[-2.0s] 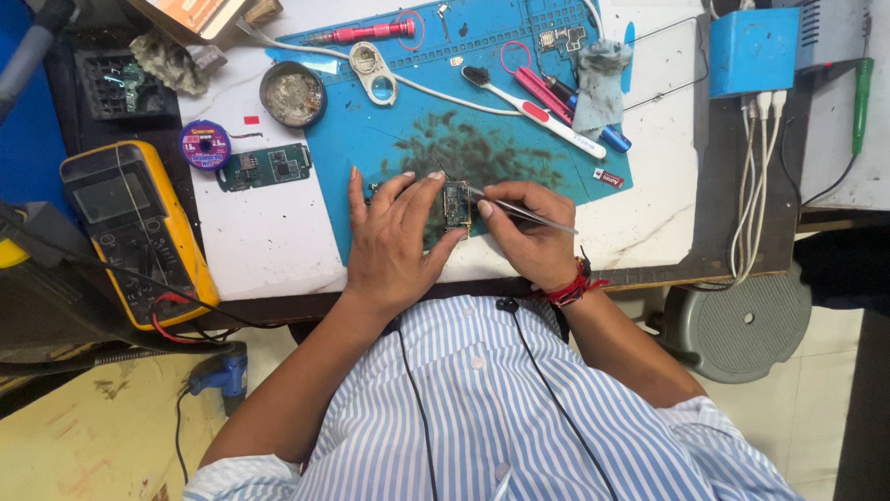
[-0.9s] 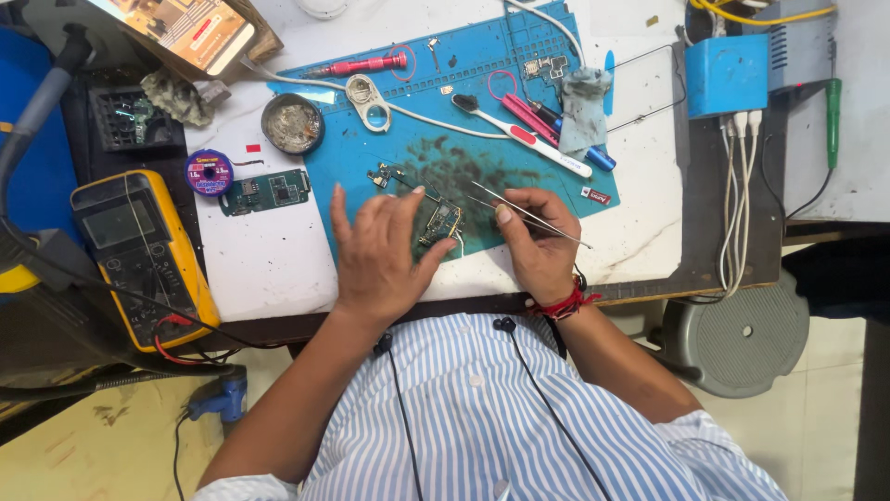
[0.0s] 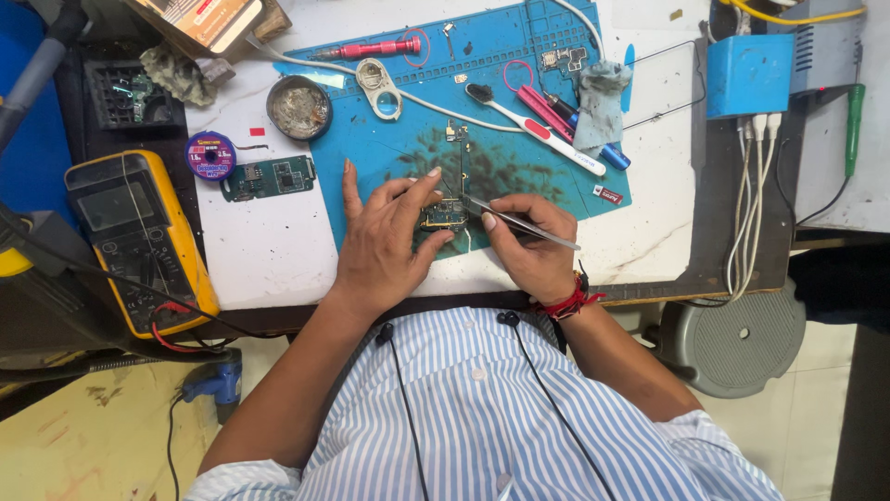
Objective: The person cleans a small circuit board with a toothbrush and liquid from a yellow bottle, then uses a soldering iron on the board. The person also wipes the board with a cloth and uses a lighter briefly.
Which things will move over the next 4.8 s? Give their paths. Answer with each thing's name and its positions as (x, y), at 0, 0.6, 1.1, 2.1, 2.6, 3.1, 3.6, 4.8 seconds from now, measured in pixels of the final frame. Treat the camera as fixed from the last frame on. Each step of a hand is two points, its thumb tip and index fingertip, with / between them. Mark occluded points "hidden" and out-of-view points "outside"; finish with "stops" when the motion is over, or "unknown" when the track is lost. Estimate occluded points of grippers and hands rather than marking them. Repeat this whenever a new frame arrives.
left hand: (452, 239)/(434, 169) (449, 238)/(432, 170) (448, 228)/(439, 168) (429, 225)/(435, 174) stops
right hand: (489, 219)/(497, 206) (487, 221)/(494, 212) (756, 156)/(751, 132) (483, 219)/(485, 206) (485, 219)/(486, 209) (485, 220)/(487, 210) stops

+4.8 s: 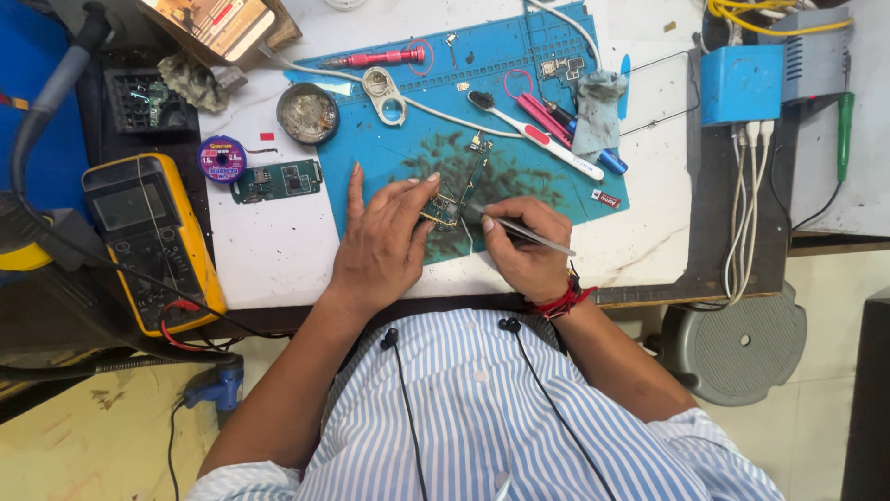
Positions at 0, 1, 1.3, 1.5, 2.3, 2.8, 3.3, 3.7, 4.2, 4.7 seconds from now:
metal tweezers: (519, 230) (515, 240) (525, 231) (515, 230) (681, 92) stops
grey soldering iron: (61, 81) (61, 81) (61, 81) (61, 81) (72, 80) (424, 221) (640, 173) (548, 221) (577, 197) (575, 222)
left hand: (429, 228)/(434, 177) (430, 227)/(436, 177) (435, 231)/(442, 195) (452, 246)/(440, 238) (50, 103)/(31, 71) (429, 275)/(432, 268) (367, 201)/(327, 149) (245, 43)/outside (425, 410)/(457, 352) (542, 359)/(531, 334)
right hand: (488, 221)/(493, 212) (485, 228)/(490, 219) (489, 223)/(497, 209) (486, 234)/(493, 217) (597, 172)/(631, 150) (449, 257)/(470, 215) (623, 183)/(631, 143) (541, 242)/(547, 215) (573, 216)/(577, 180) (569, 213)/(565, 192)

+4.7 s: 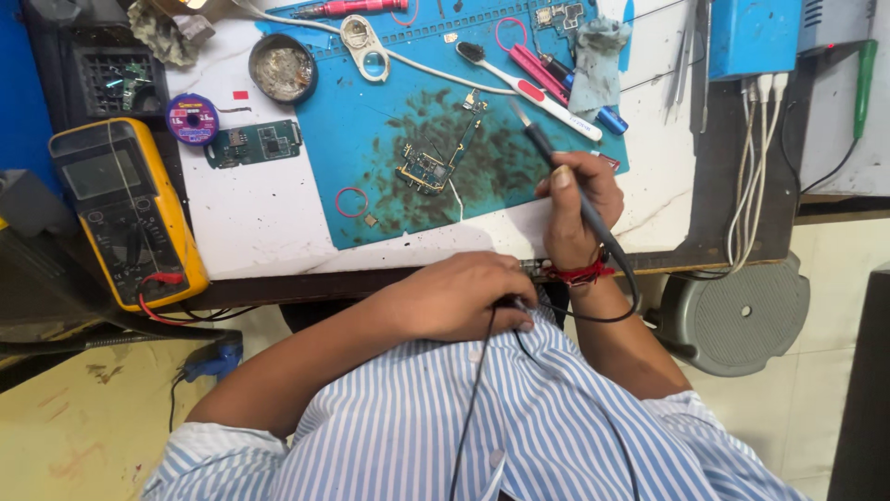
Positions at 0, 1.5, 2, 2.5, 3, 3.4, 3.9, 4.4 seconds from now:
grey soldering iron: (567, 184) (510, 219) (519, 219) (521, 216) stops
left hand: (529, 328)/(519, 302) (444, 338)/(457, 308) (416, 330)/(427, 305) (437, 322)/(446, 302) (440, 321)/(463, 300) (443, 302)/(440, 284) (437, 297)/(447, 267) (446, 304)/(449, 278)
right hand: (561, 174)/(559, 152) (469, 200)/(473, 185) (473, 194)/(479, 181) stops

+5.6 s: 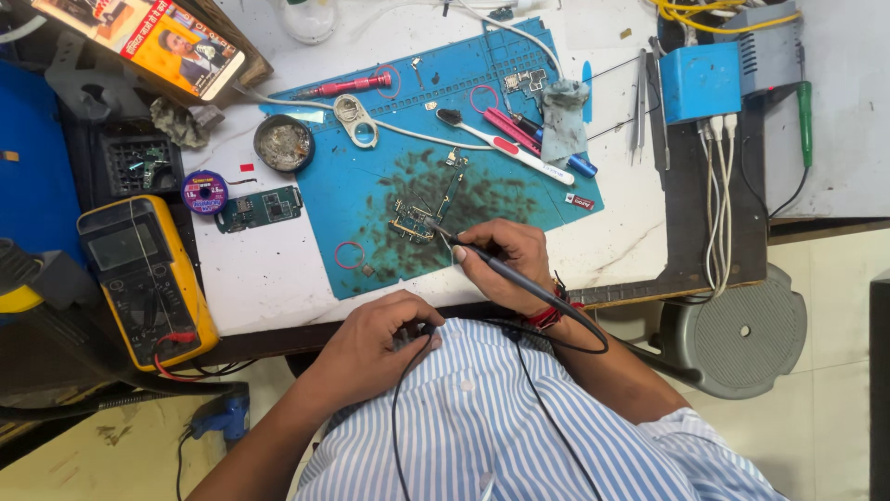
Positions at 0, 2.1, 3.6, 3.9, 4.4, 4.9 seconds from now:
grey soldering iron: (503, 270) (27, 187) hidden hidden hidden (54, 160)
left hand: (438, 345)/(439, 324) (382, 375)/(396, 346) (455, 321)/(454, 299) (487, 343)/(493, 308) (453, 336)/(455, 313) (392, 358)/(411, 313)
right hand: (460, 251)/(464, 239) (142, 153)/(151, 145) (557, 287)/(541, 247) outside/(852, 215) outside outside

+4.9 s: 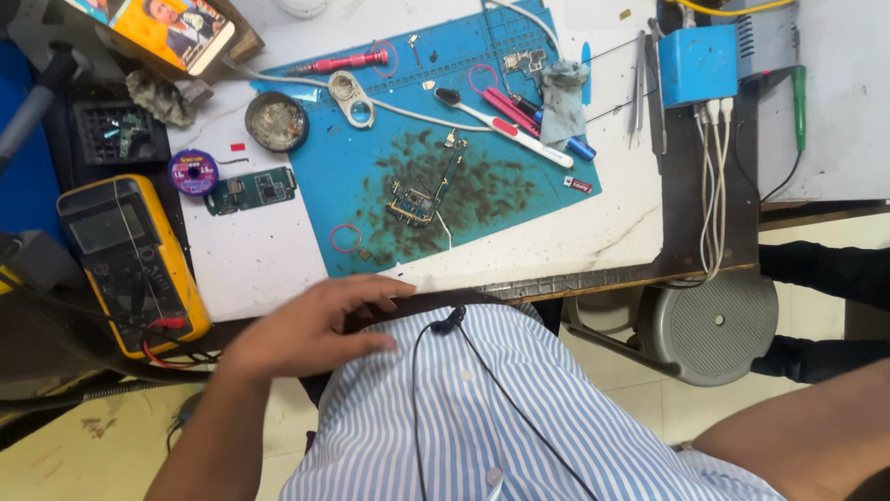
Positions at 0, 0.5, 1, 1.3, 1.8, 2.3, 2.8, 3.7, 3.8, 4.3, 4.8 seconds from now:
small circuit board with white wire: (414, 205) (417, 200) (407, 202) (406, 200) (406, 199) (403, 194) (403, 194) (400, 198) (398, 196) (402, 206) (399, 198)
yellow squeeze bottle: hidden (813, 154) (495, 212) (490, 198) (485, 199) (431, 229) (236, 242) stops
white and red toothbrush: (505, 128) (505, 128) (505, 128) (505, 128) (505, 128) (505, 128) (498, 129) (465, 215) (470, 216) (467, 225) (502, 234)
left hand: (392, 344)/(410, 298) (426, 231)/(392, 180) (415, 228)/(391, 176) (415, 227)/(389, 174) (417, 228)/(389, 174) (438, 265)/(413, 209) (271, 242)/(228, 230) (415, 226)/(380, 149) (413, 224)/(379, 146) (415, 225)/(376, 149) (414, 230)/(364, 146)
right hand: outside (768, 190)/(759, 136) (507, 234)/(508, 190) (516, 214)/(501, 180) (518, 211)/(500, 178) (446, 254)/(449, 207) (502, 144)/(505, 129) (486, 243)/(453, 211) (482, 243)/(450, 211) (483, 244)/(446, 208) (508, 252)/(484, 225)

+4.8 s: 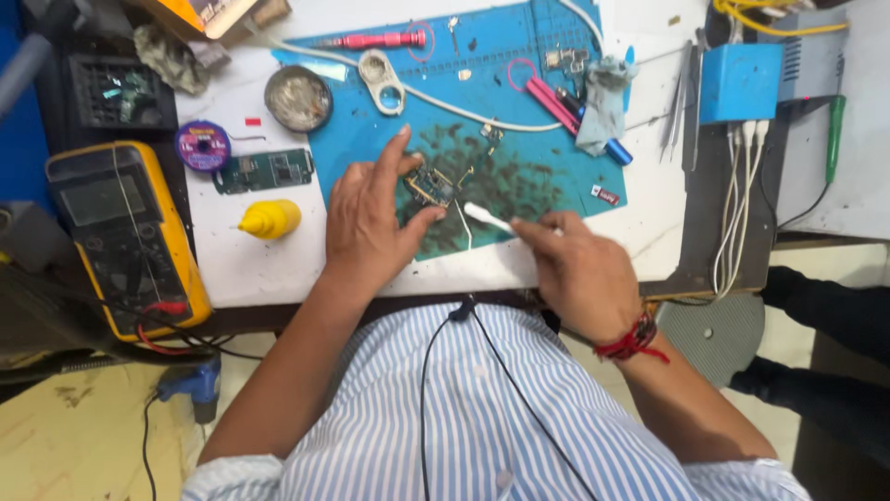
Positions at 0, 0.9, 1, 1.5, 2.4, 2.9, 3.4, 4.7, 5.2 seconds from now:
yellow squeeze bottle: (270, 218) (270, 218) (270, 218) (270, 218) (270, 218) (270, 218) (279, 212) (374, 162) (274, 193)
white and red toothbrush: (526, 231) (521, 202) (504, 212) (518, 226) (489, 214) (523, 218) (518, 209) (493, 251) (502, 224)
left hand: (440, 219)/(402, 127) (441, 223)/(424, 136) (441, 222)/(425, 136) (442, 225)/(426, 136) (438, 227)/(422, 138) (435, 230)/(415, 148) (323, 211)/(269, 180) (355, 151)/(360, 128) (303, 195)/(266, 165)
right hand: (534, 250)/(512, 220) (494, 210)/(461, 195) (485, 219)/(453, 202) (488, 225)/(456, 201) (470, 224)/(449, 194) (509, 216)/(495, 192) (502, 200)/(499, 180) (472, 218)/(453, 193) (487, 206)/(472, 183)

